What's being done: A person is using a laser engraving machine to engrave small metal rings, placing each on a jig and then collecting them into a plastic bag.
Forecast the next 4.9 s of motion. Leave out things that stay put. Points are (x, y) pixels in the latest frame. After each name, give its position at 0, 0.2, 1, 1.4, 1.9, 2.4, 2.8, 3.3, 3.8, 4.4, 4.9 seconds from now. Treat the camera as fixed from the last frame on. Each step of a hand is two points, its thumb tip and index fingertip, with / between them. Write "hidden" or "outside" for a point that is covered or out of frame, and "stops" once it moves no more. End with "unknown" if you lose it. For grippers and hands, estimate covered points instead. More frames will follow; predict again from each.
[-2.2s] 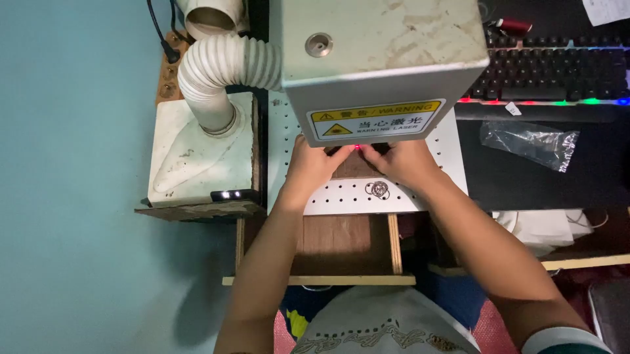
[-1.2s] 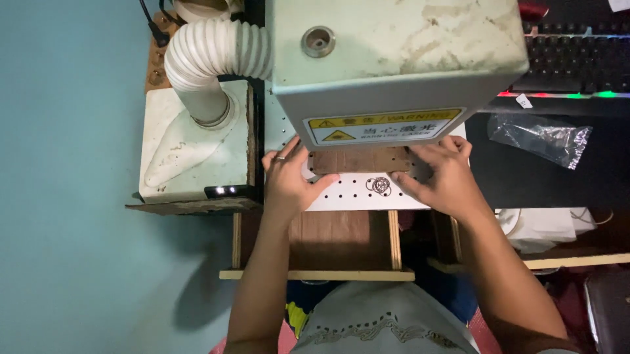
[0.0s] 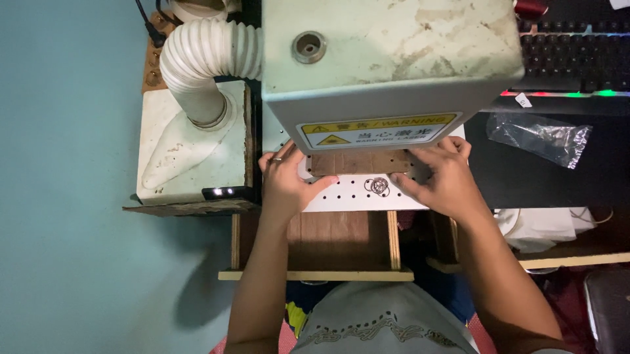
small metal ring: hidden hidden hidden hidden hidden (358, 181) (357, 169) (354, 139) (354, 144) stops
left hand: (336, 183)/(315, 141) (336, 183)/(313, 139) (337, 189)/(305, 131) (333, 185)/(296, 140) (367, 201)/(367, 197) (355, 187)/(357, 183) (352, 171)/(355, 165) (347, 144)/(346, 136) (344, 137)/(346, 121) (344, 138)/(343, 123) (348, 135)/(346, 123)
right hand: (398, 180)/(408, 155) (398, 179)/(407, 152) (406, 178)/(419, 147) (379, 142)/(383, 126) (373, 123)/(376, 119) (375, 145)/(376, 142) (357, 178)/(358, 176) (368, 141)/(373, 139) (358, 136)/(366, 135) stops

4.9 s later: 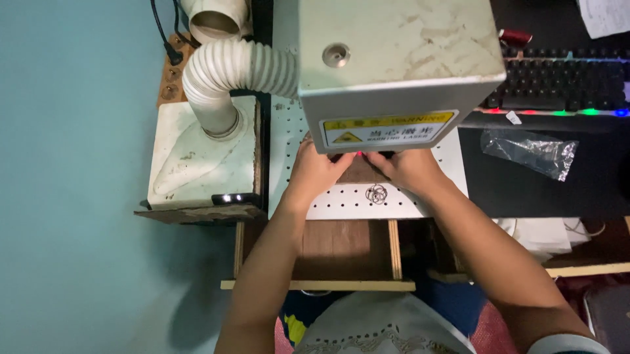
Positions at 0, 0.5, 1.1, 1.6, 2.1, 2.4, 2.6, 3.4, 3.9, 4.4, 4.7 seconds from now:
left hand: (354, 143)/(351, 133) (334, 178)/(318, 154) (339, 186)/(317, 150) (339, 187)/(317, 150) (338, 188)/(314, 153) (339, 187)/(318, 147) (340, 186)/(318, 146) (343, 185)/(316, 147) (337, 189)/(309, 143) (338, 191)/(307, 142) (321, 172)/(308, 153)
right hand: (361, 145)/(373, 144) (406, 180)/(414, 151) (403, 186)/(410, 159) (401, 188)/(409, 157) (401, 188)/(408, 158) (403, 189)/(408, 158) (401, 188)/(409, 160) (402, 190)/(411, 157) (414, 170)/(426, 150) (361, 143)/(365, 134) (369, 144)/(368, 134)

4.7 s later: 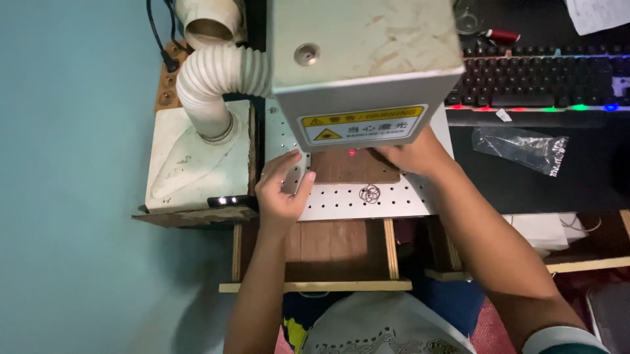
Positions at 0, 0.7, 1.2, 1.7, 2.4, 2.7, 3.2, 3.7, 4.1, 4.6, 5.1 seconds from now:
small metal ring: hidden (365, 191) (357, 190) (358, 193) (352, 151) (353, 152) (353, 153) (352, 153) (353, 151) hidden hidden
left hand: (315, 174)/(301, 155) (365, 197)/(362, 196) (355, 198)/(355, 205) (357, 204)/(361, 202) (346, 154)/(341, 140) (345, 149)/(347, 147) (346, 148)/(342, 133) (346, 153)/(339, 129) (346, 152)/(347, 147) (334, 191)/(304, 149) (333, 187)/(312, 148)
right hand: (360, 145)/(359, 136) (388, 130)/(387, 122) (385, 159)/(390, 156) (367, 202)/(366, 199) (360, 152)/(359, 147) (359, 149)/(360, 146) (353, 142)/(365, 144) (354, 146)/(365, 146) (358, 150)/(356, 146) (383, 196)/(391, 156) (385, 187)/(389, 156)

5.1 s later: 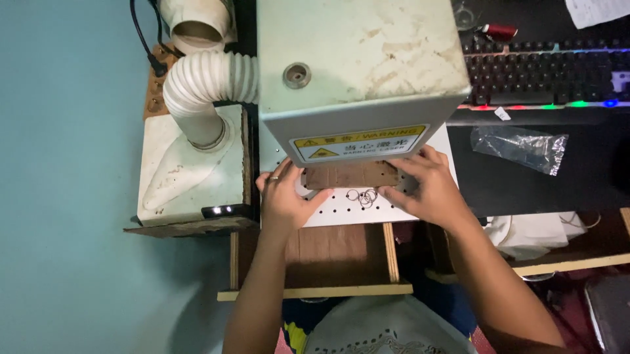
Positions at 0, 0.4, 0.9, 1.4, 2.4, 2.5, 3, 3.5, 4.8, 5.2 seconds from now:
small metal ring: hidden hidden hidden hidden (348, 161) (348, 161) (347, 157) (372, 234) (383, 186) hidden
left hand: (329, 193)/(306, 153) (328, 194)/(308, 157) (327, 194)/(308, 161) (329, 195)/(308, 158) (331, 195)/(304, 152) (329, 196)/(301, 153) (318, 191)/(288, 163) (367, 247)/(371, 237) (361, 216)/(362, 206) (354, 204)/(354, 198)
right hand: (382, 192)/(385, 160) (383, 194)/(386, 161) (383, 193)/(385, 162) (380, 194)/(387, 162) (393, 174)/(397, 156) (408, 163)/(405, 149) (349, 162)/(351, 144) (370, 244)/(368, 244) (382, 193)/(384, 197) (379, 137)/(386, 137)

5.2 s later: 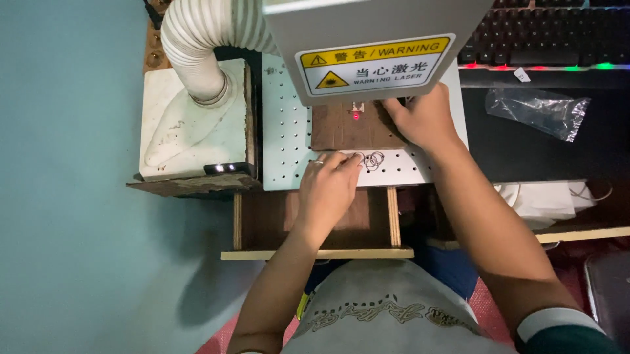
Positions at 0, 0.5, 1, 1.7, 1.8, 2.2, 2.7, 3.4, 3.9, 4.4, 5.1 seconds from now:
small metal ring: (358, 157) (360, 154) (357, 156) (356, 113) stops
left hand: (360, 164)/(360, 159) (349, 156)/(354, 156) (358, 165)/(355, 153) (346, 118)/(344, 111) (344, 116)/(344, 114) (351, 114)/(353, 105) (349, 112)/(353, 106) (353, 109)/(352, 107) (338, 150)/(311, 110) (335, 155)/(308, 118) (335, 155)/(307, 117)
right hand: (390, 94)/(398, 94) (365, 157)/(363, 150) (360, 161)/(357, 161) (367, 109)/(367, 104) (365, 105)/(369, 99) (363, 103)/(370, 96) (360, 104)/(365, 99) (358, 108)/(362, 102) (392, 146)/(407, 107) (392, 151)/(397, 118) (393, 152)/(400, 122)

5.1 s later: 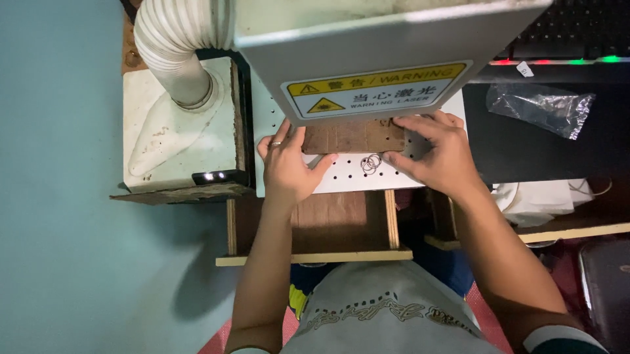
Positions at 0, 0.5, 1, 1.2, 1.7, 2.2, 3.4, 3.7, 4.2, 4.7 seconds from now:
left hand: (331, 158)/(300, 119) (328, 159)/(300, 120) (329, 158)/(303, 118) (329, 159)/(301, 120) (331, 159)/(302, 117) (331, 159)/(301, 115) (335, 159)/(296, 109) (334, 162)/(296, 109) (333, 161)/(295, 108) (333, 156)/(324, 147)
right hand: (391, 156)/(398, 124) (391, 156)/(396, 124) (394, 157)/(400, 125) (393, 157)/(399, 125) (392, 156)/(397, 125) (392, 156)/(397, 123) (395, 151)/(405, 120) (418, 131)/(425, 114) (366, 100)/(367, 99) (372, 85)/(379, 93)

